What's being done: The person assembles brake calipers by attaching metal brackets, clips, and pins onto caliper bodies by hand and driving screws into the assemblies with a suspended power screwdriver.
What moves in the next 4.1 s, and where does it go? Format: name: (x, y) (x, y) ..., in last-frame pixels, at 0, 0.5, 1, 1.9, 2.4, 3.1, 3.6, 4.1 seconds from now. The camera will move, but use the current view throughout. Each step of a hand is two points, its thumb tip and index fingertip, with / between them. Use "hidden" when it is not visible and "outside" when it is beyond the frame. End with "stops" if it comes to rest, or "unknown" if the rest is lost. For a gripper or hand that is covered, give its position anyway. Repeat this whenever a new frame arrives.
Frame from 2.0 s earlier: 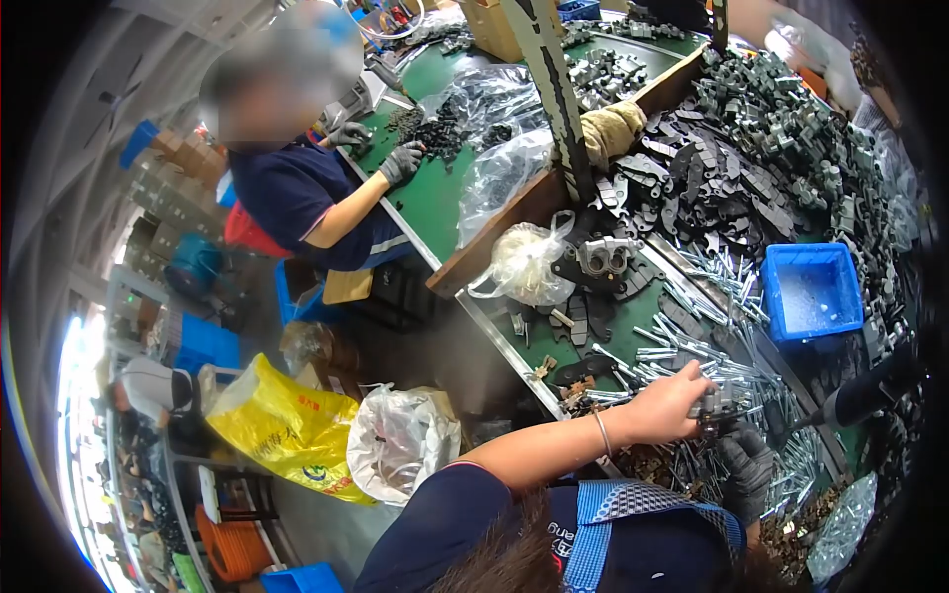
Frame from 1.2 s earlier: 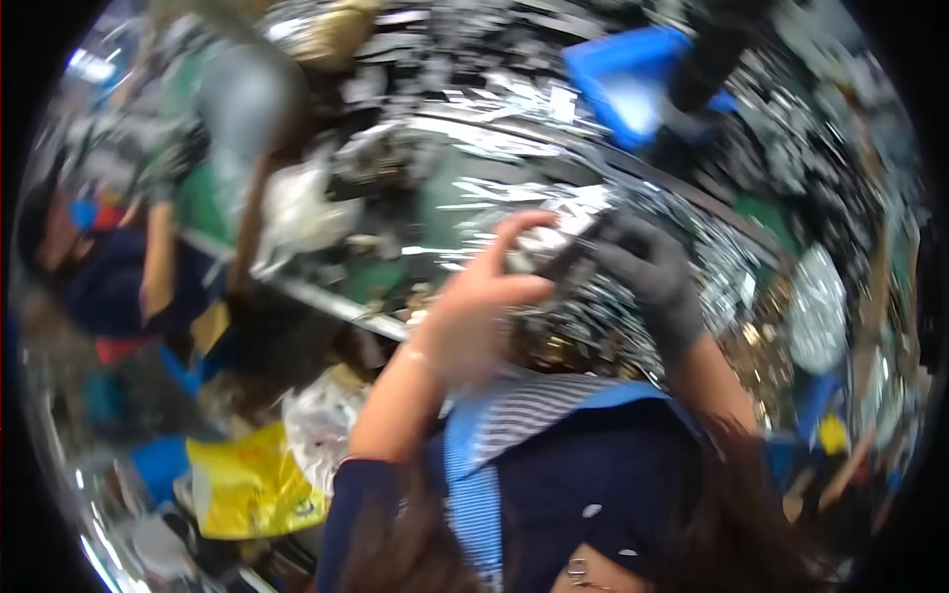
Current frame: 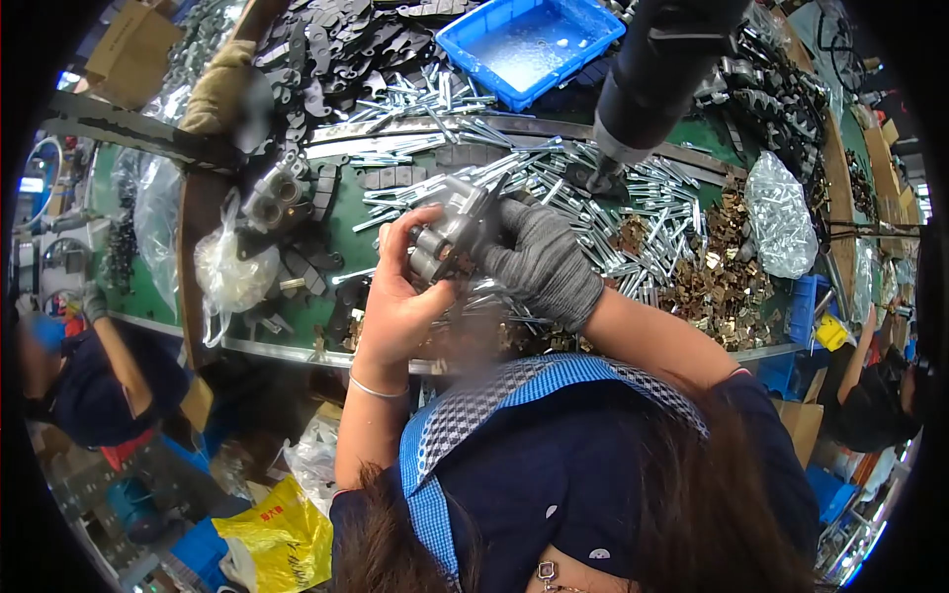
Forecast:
silver brake caliper with black bracket: (454, 233) (449, 231) (411, 244) (485, 225) (483, 224) (474, 231) (429, 247) (411, 230)
left hand: (446, 287)/(438, 217) (447, 279)/(430, 214) (427, 279)/(392, 224) (458, 272)/(443, 200) (467, 267)/(437, 201) (475, 273)/(432, 213) (444, 279)/(416, 214) (373, 280)/(420, 231)
right hand: (462, 250)/(472, 225) (459, 256)/(465, 219) (485, 227)/(505, 185) (494, 207)/(482, 197) (491, 206)/(478, 193) (452, 248)/(461, 199) (440, 262)/(433, 215) (426, 276)/(403, 195)

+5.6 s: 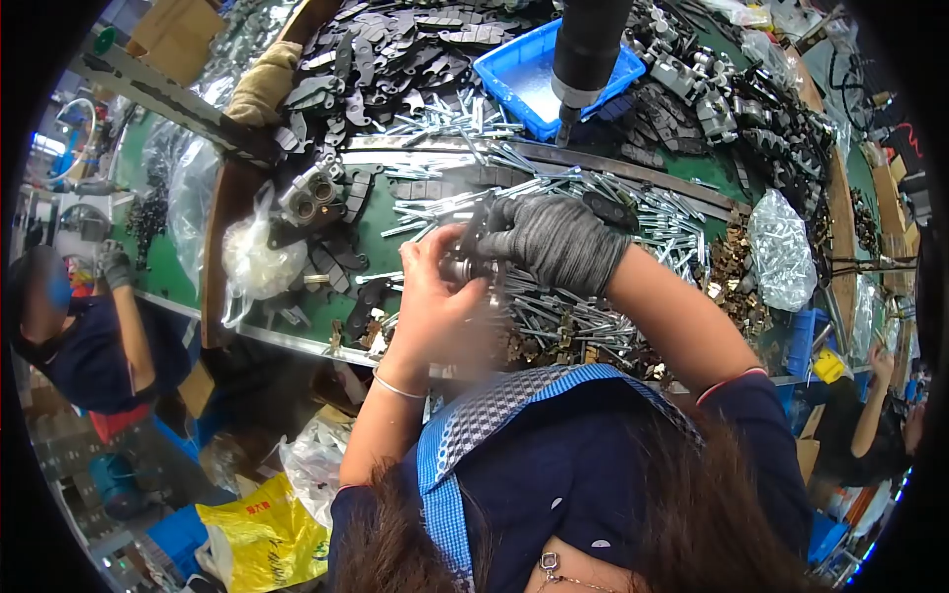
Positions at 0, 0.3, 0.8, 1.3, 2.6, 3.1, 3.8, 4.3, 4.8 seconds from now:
silver brake caliper with black bracket: (472, 249) (474, 253) (475, 254) (481, 244) (469, 247) (470, 254) (459, 249) stops
left hand: (477, 284)/(458, 227) (480, 289)/(465, 234) (481, 298)/(455, 231) (500, 298)/(499, 314) (481, 287)/(470, 266) (478, 308)/(469, 261) (464, 302)/(455, 262) (464, 296)/(446, 254) (464, 288)/(455, 272)
right hand: (492, 252)/(479, 240) (502, 260)/(485, 239) (523, 258)/(507, 250) (531, 285)/(522, 267) (486, 259)/(489, 248) (485, 281)/(475, 256) (479, 268)/(478, 249) (475, 273)/(471, 254) (463, 272)/(464, 251)

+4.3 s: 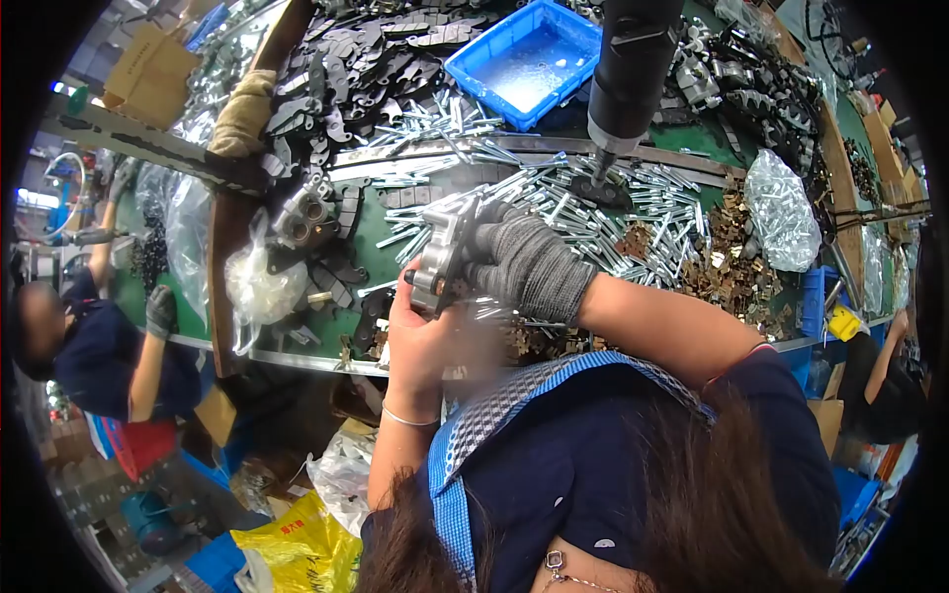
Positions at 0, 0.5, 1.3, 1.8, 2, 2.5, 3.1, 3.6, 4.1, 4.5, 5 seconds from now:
silver brake caliper with black bracket: (446, 252) (444, 252) (447, 255) (449, 252) (448, 253) (434, 249) (440, 233) (428, 240) (444, 256) (462, 244) (456, 247)
left hand: (461, 297)/(439, 257) (460, 289)/(449, 274) (462, 296)/(446, 262) (461, 299)/(450, 258) (460, 294)/(437, 246) (448, 293)/(427, 246) (442, 266)/(439, 248) (435, 266)/(426, 235) (446, 276)/(433, 251) (448, 266)/(426, 239) (456, 272)/(426, 243)
right hand: (469, 273)/(464, 254) (457, 273)/(457, 252) (465, 268)/(470, 245) (468, 261)/(470, 239) (464, 259)/(466, 235) (451, 257)/(454, 233) (463, 241)/(469, 229) (455, 250)/(468, 208) (457, 245)/(461, 235) (471, 243)/(482, 219) (465, 252)/(479, 218)

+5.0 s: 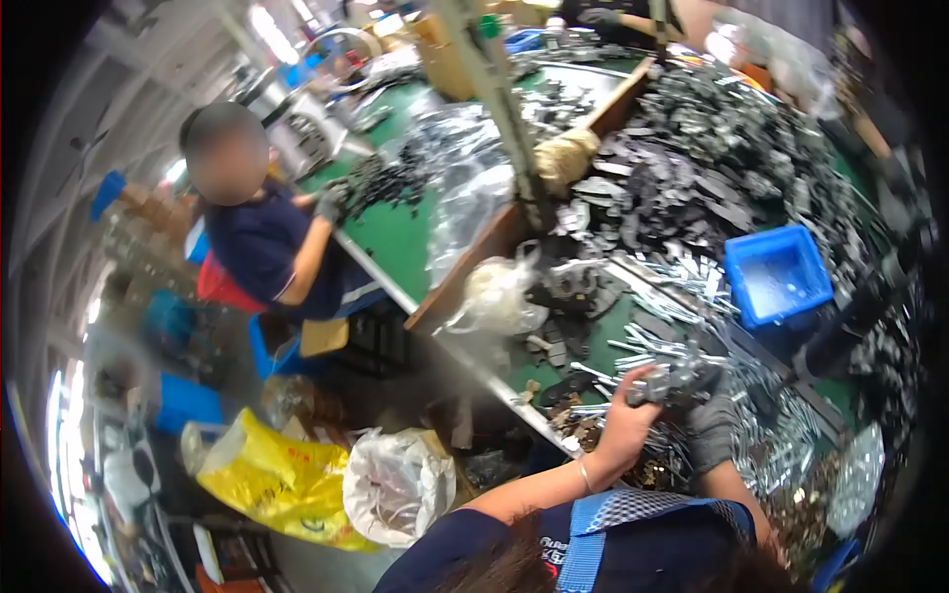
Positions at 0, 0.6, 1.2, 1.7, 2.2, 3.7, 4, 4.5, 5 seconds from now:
silver brake caliper with black bracket: (670, 384) (668, 374) (670, 368) (674, 374) (676, 373) (680, 378) (682, 377) (682, 366) (708, 429)
left hand: (664, 401)/(657, 368) (657, 396)/(652, 358) (653, 398)/(661, 385) (653, 399)/(659, 363) (660, 401)/(656, 365) (673, 390)/(652, 375) (670, 393)/(651, 377) (674, 390)/(665, 367) (656, 389)/(680, 384)
right hand: (672, 391)/(691, 373) (677, 392)/(683, 373) (676, 382)/(685, 371) (681, 383)/(690, 366) (688, 378)/(703, 364) (686, 376)/(697, 360) (683, 377)/(696, 357) (722, 370)/(704, 356) (714, 410)/(699, 414)

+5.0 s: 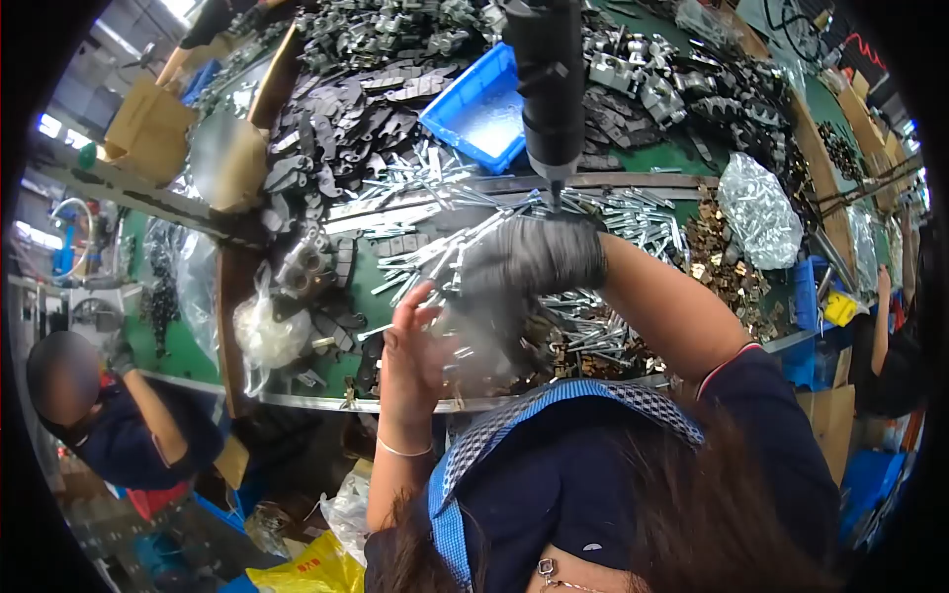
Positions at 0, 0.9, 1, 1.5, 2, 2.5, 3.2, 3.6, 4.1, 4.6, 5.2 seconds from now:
silver brake caliper with black bracket: (486, 314) (506, 366) (496, 367) (453, 362) (438, 397) (455, 380) (442, 364) (457, 367) (468, 359) (487, 365) (467, 355)
dark brake pad: (577, 216) (602, 202) (604, 201) (573, 224) (591, 223) (528, 284) (465, 306) (477, 335) (478, 327) hidden hidden
left hand: (383, 327)/(434, 289) (472, 375)/(490, 347) (468, 376)/(484, 346) (432, 365)/(447, 336) (419, 409)/(434, 365) (464, 379)/(469, 359) (419, 303)/(453, 335) (441, 287)/(481, 311) (477, 311)/(477, 325) (502, 375)/(501, 350) (463, 359)/(466, 337)
right hand: (463, 297)/(471, 304) (552, 263)/(554, 255) (579, 231)/(590, 226) (597, 237)/(603, 214) (613, 234)/(616, 223) (563, 278)/(577, 260) (518, 292)/(520, 269) (514, 320)/(505, 307) (510, 320)/(488, 310) (524, 359)/(516, 354) (557, 202)/(549, 192)

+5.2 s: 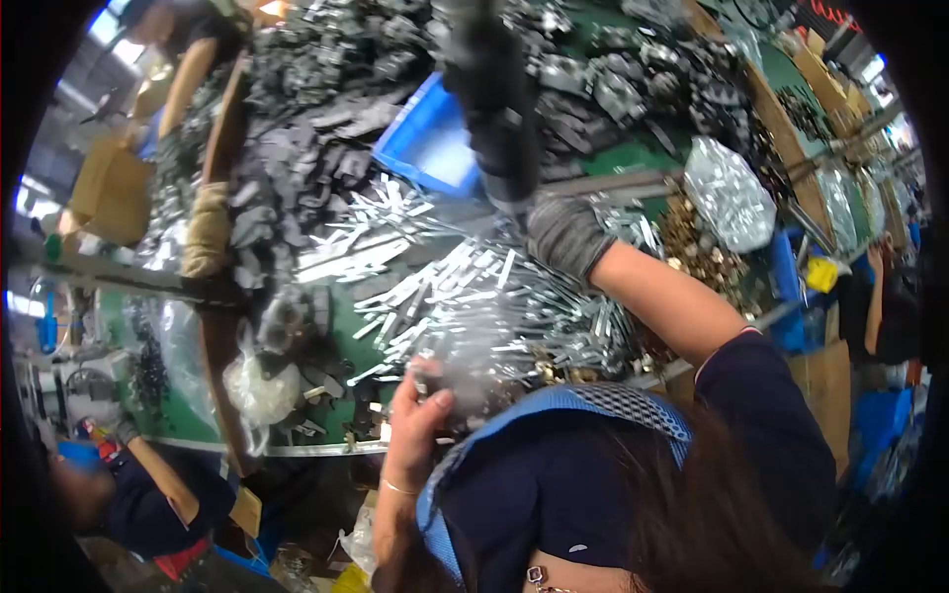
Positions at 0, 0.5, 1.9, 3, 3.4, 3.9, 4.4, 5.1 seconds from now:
silver brake caliper with black bracket: (457, 393) (457, 408) (450, 392) (430, 389) (421, 401) (388, 426) (364, 439) (397, 435)
left hand: (453, 399)/(453, 375) (458, 411)/(455, 380) (457, 405)/(446, 377) (401, 372)/(414, 348) (378, 383)/(399, 362) (352, 406)/(370, 383) (327, 425)/(344, 406) (355, 412)/(379, 390)
right hand: (524, 223)/(514, 214) (509, 223)/(508, 216) (489, 375)/(477, 361) (600, 163)/(601, 155) (532, 155)/(530, 144) (308, 224)/(298, 198) (278, 217)/(277, 191) (370, 266)/(349, 234)

